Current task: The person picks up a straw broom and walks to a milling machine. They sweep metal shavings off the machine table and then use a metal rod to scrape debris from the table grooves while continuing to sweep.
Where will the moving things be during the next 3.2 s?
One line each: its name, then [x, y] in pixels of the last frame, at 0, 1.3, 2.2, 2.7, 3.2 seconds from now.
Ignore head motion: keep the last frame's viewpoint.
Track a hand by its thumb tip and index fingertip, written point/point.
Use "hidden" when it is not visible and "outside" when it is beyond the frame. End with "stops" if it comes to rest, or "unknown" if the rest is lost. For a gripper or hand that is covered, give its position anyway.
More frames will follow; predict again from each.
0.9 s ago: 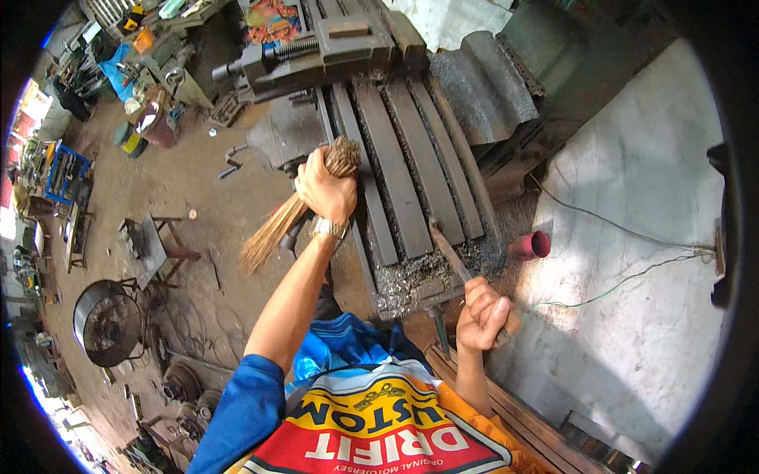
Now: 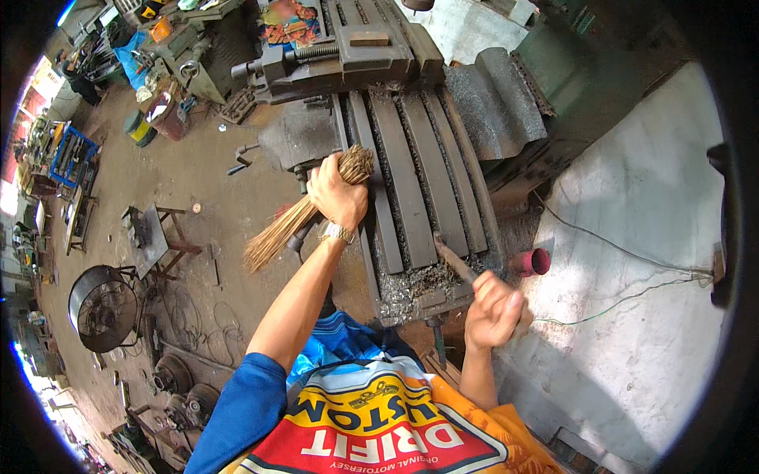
flat metal rod: [468, 275] [454, 306] [473, 283] [464, 298] [463, 297]
right hand: [517, 296]/[494, 321] [472, 351]/[460, 354] [521, 323]/[494, 336] [494, 329]/[476, 344] [496, 323]/[479, 338]

